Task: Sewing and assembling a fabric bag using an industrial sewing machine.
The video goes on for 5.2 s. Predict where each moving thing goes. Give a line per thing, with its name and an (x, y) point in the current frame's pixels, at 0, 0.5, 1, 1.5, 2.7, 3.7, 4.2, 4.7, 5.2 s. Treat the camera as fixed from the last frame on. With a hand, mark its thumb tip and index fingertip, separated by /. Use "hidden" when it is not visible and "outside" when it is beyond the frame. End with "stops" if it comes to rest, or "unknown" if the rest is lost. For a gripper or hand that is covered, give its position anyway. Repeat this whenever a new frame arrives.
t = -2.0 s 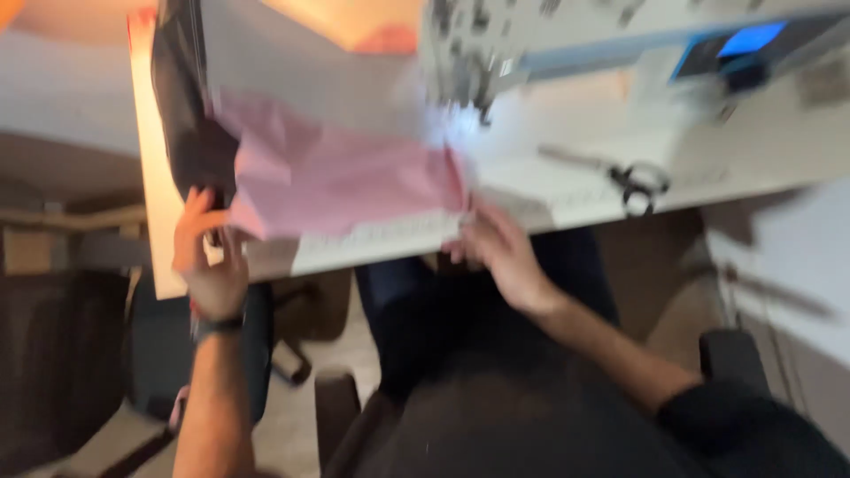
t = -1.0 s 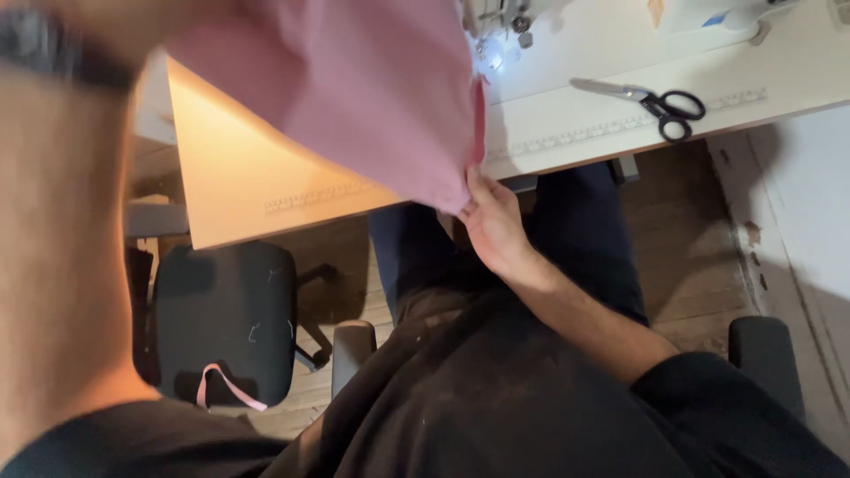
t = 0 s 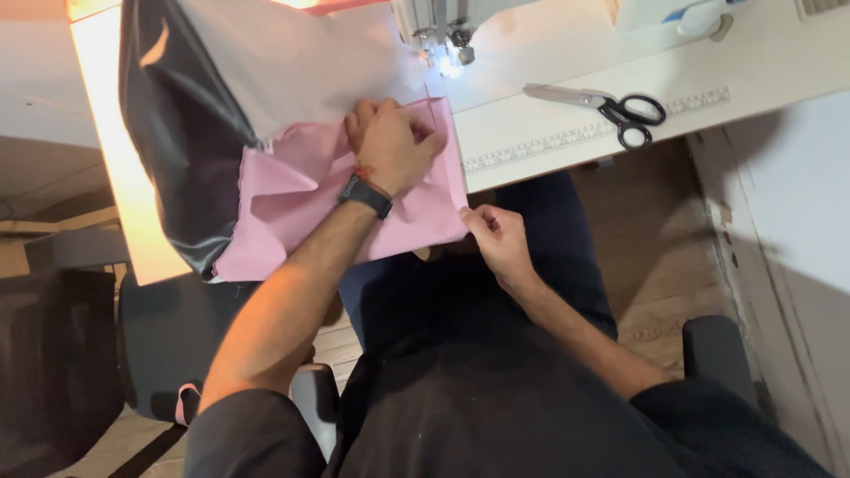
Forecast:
pink, grey and black fabric bag: (290, 146) (289, 157) (283, 160) (275, 148) (284, 123) (287, 109) stops
left hand: (446, 139)/(427, 145) (445, 164)/(428, 91) (446, 151)/(452, 114) (439, 180)/(461, 144) (456, 133)/(417, 52) (456, 146)/(414, 49) (459, 144)/(413, 47) stops
right hand: (464, 211)/(466, 230) (462, 203)/(461, 222) (464, 202)/(470, 226) (467, 192)/(467, 212) (467, 196)/(453, 184) (477, 205)/(452, 182) (474, 203)/(453, 180) (471, 209)/(454, 181) (473, 214)/(456, 177)

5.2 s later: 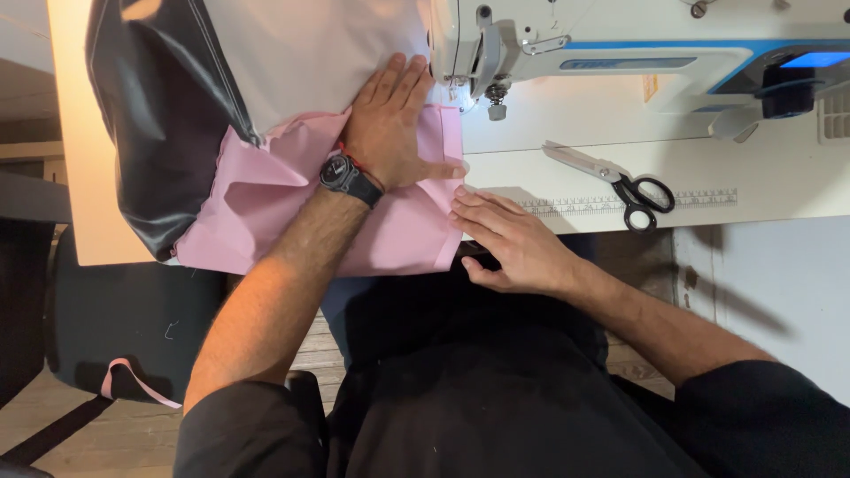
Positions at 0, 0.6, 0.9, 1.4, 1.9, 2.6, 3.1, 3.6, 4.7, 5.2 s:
pink, grey and black fabric bag: (272, 135) (275, 138) (269, 136) (275, 135) (276, 129) (290, 155) (299, 160) (427, 158) (326, 181) (306, 184)
left hand: (459, 175)/(424, 72) (459, 167)/(424, 59) (455, 169)/(422, 60) (455, 157)/(424, 45) (451, 140)/(420, 81) (236, 316)/(101, 277) (146, 221)/(131, 211) (317, 211)/(321, 169) (390, 342)/(363, 308) (160, 258)/(132, 257)
right hand: (469, 260)/(455, 221) (464, 268)/(453, 212) (460, 266)/(450, 211) (461, 259)/(451, 199) (460, 243)/(452, 180) (478, 264)/(467, 242) (466, 251)/(470, 218) (486, 237)/(465, 233) (464, 302)/(456, 290) (463, 297)/(443, 294)

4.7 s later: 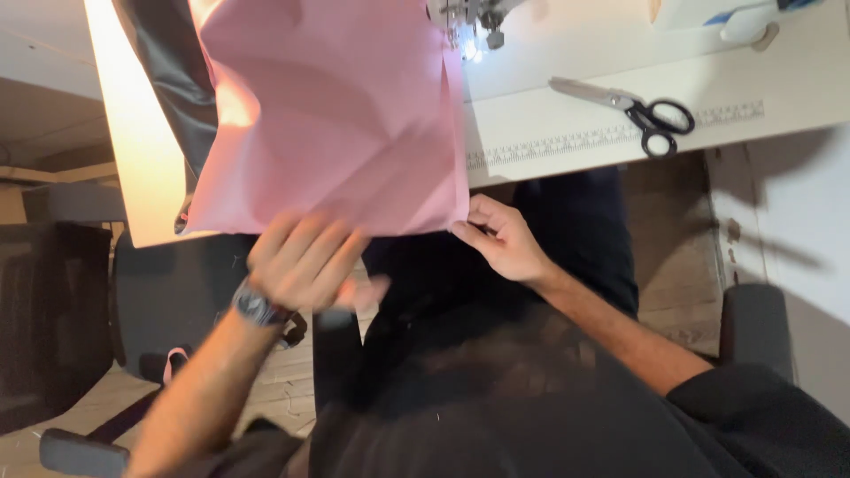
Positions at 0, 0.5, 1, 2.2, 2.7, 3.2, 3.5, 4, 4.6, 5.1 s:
pink, grey and black fabric bag: (312, 106) (289, 101) (417, 104) (254, 173) (240, 172) (235, 163) (246, 166) (258, 154) (251, 161) (237, 155)
left hand: (375, 255)/(345, 213) (144, 159)/(120, 162) unknown
right hand: (456, 231)/(448, 220) (453, 222)/(433, 219) (469, 239)/(448, 220) (468, 217)/(446, 229) (455, 222)/(442, 229) (455, 222)/(449, 231) (471, 232)/(467, 218) (473, 218)/(461, 208) (476, 218)/(465, 208) (483, 210)/(465, 195)

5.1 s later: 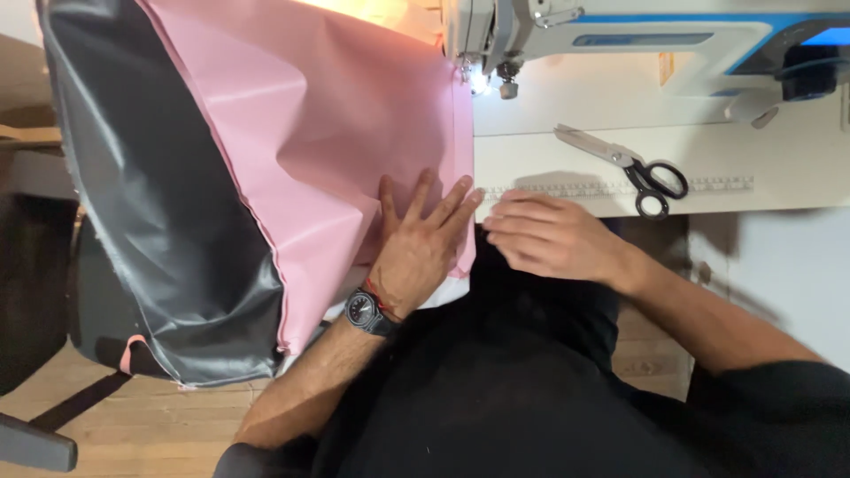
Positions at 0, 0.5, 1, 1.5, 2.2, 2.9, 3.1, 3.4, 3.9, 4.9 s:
pink, grey and black fabric bag: (266, 186) (258, 174) (262, 171) (265, 188) (283, 168) (289, 166) (288, 159) (291, 152) (286, 151) (290, 146)
left hand: (455, 237)/(473, 192) (456, 225)/(468, 180) (474, 200)/(469, 147) (468, 220)/(465, 154) (473, 156)/(464, 131) (478, 125)/(456, 61) (474, 135)/(449, 62) (476, 150)/(452, 57) (477, 162)/(449, 50) (481, 159)/(449, 60)
right hand: (502, 257)/(485, 241) (471, 243)/(464, 247) (472, 243)/(470, 260) (491, 253)/(481, 236) (494, 250)/(480, 232) (491, 254)/(481, 242) (489, 253)/(479, 240) (488, 252)/(480, 241) (491, 247)/(480, 235) (493, 242)/(488, 230)

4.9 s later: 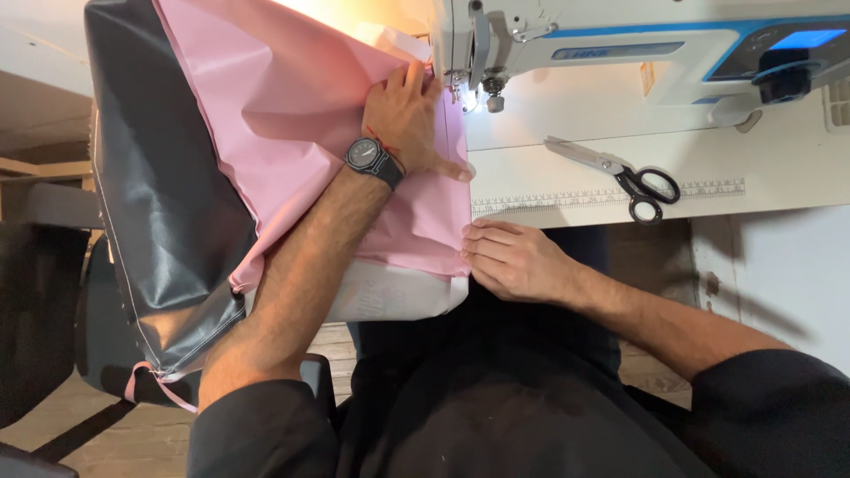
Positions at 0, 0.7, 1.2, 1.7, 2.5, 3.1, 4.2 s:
pink, grey and black fabric bag: (272, 173) (278, 172) (279, 172) (278, 161) (308, 181) (303, 180) (317, 186)
left hand: (462, 184)/(431, 89) (463, 171)/(431, 73) (461, 170)/(434, 60) (459, 152)/(432, 77) (470, 271)/(460, 250) (477, 256)/(459, 256) (474, 212)/(470, 151)
right hand: (473, 267)/(467, 255) (472, 272)/(467, 243) (476, 263)/(473, 234) (479, 254)/(474, 223) (487, 236)/(474, 219) (485, 251)/(476, 223) (496, 259)/(480, 245)

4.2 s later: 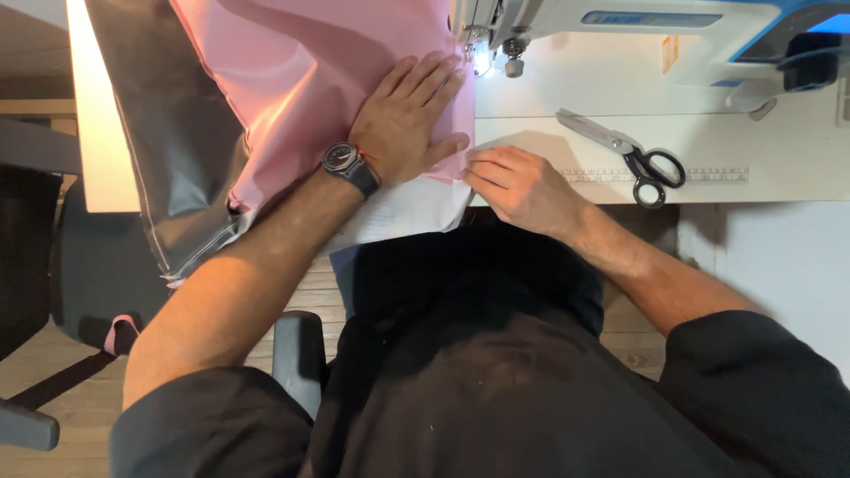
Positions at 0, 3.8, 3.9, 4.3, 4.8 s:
pink, grey and black fabric bag: (286, 106) hidden (305, 132) (305, 125) (257, 172)
left hand: (460, 139)/(456, 69) outside outside/(358, 476) outside/(363, 437) (450, 308)/(447, 280)

